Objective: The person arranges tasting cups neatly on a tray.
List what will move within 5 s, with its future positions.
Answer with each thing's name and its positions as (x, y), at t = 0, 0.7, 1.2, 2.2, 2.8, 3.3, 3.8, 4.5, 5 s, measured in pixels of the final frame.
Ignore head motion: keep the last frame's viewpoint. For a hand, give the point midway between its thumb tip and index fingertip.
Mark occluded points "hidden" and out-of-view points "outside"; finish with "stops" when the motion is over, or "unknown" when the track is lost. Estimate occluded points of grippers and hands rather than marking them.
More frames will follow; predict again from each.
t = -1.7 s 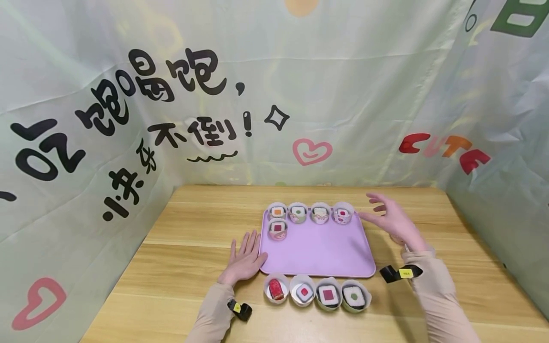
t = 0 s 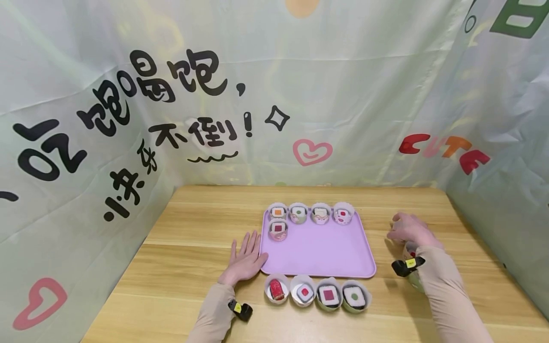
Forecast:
brown tasting cup with white sushi: (400, 232) (400, 232) (400, 230) (396, 215) (393, 206) (385, 202) (365, 203) (333, 210) (321, 216)
right hand: (399, 229) (403, 233) (404, 231) (396, 211) (395, 200) (386, 199) (364, 201) (332, 211) (320, 218)

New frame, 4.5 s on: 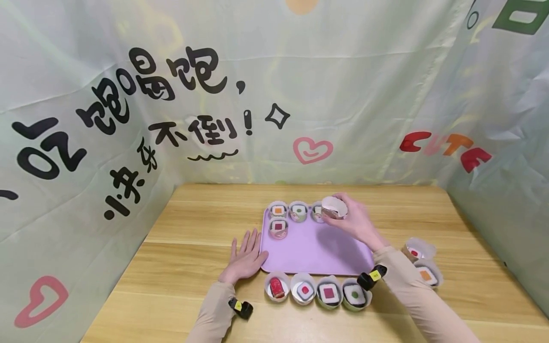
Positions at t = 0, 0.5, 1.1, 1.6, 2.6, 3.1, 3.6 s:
brown tasting cup with white sushi: (334, 209) (321, 215) (309, 223) (305, 226) stops
right hand: (333, 209) (321, 216) (311, 223) (306, 230) stops

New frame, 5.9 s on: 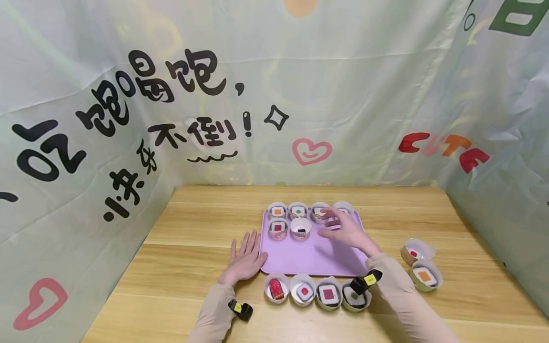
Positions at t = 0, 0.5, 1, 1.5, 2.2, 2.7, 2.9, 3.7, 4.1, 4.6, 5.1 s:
tasting cup with red-dot sushi: (416, 252) (416, 252) (416, 252) (416, 252) (416, 252) (416, 252) (416, 252) (414, 250) (412, 247) (407, 239) (398, 230)
right hand: (325, 223) (342, 217) (369, 212) (392, 212) (406, 229) (408, 242) (409, 247) (413, 254) (411, 249) (407, 236) (396, 230)

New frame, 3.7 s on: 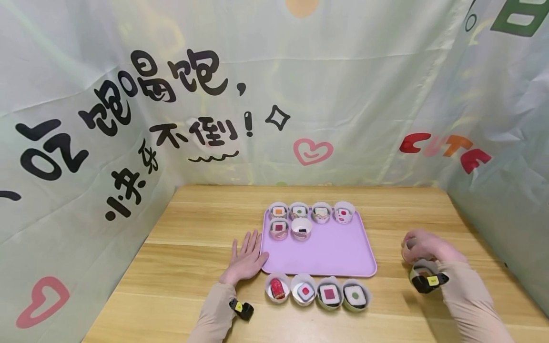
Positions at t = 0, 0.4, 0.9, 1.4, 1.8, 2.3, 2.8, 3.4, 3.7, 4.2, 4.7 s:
tasting cup with red-dot sushi: (415, 251) (413, 247) (408, 239) (399, 230) (392, 225) (379, 222) (359, 226) (345, 231) (343, 231) (340, 235) (333, 235)
right hand: (414, 254) (412, 249) (408, 236) (397, 231) (388, 224) (377, 220) (358, 226) (345, 231) (343, 232) (339, 233) (336, 235)

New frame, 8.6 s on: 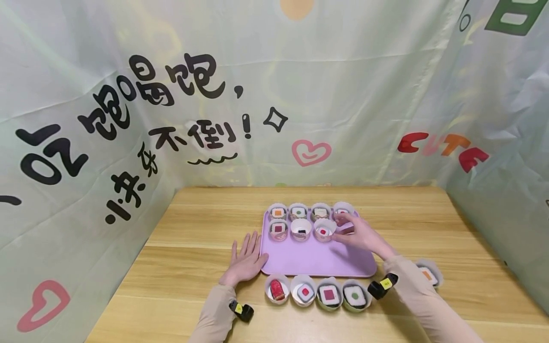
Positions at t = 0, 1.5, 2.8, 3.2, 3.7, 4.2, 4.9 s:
right hand: (338, 228) (367, 227) (405, 249) (411, 257) (414, 268) (417, 276) unknown

